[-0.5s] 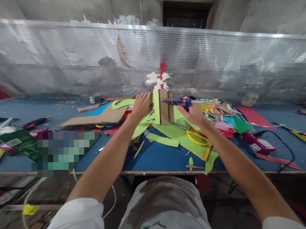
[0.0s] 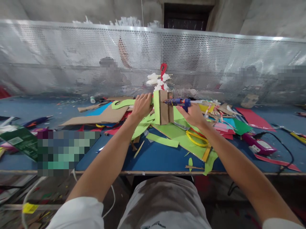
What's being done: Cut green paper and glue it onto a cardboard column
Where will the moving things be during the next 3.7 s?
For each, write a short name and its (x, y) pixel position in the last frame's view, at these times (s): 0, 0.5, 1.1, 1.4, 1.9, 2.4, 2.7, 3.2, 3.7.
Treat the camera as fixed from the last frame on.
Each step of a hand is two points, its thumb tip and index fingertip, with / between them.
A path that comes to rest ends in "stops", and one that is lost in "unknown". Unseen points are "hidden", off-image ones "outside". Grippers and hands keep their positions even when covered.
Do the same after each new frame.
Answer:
blue hot glue gun: (180, 103) (177, 108) (177, 107) (176, 111) (176, 110) (176, 112) (182, 108) (177, 113) (179, 111)
cardboard column with base and green paper covering: (158, 106) (153, 103) (154, 104) (150, 101) stops
left hand: (150, 104)/(153, 99) (145, 102)/(147, 96) (147, 103)/(149, 97) (143, 102)/(145, 93) stops
right hand: (176, 106)/(180, 111) (173, 112)/(179, 113) (173, 111)/(180, 116) (172, 115)/(182, 117) (173, 114)/(181, 117) (173, 116)/(183, 118) (177, 113)/(184, 116) (173, 117)/(182, 118) (175, 115)/(184, 117)

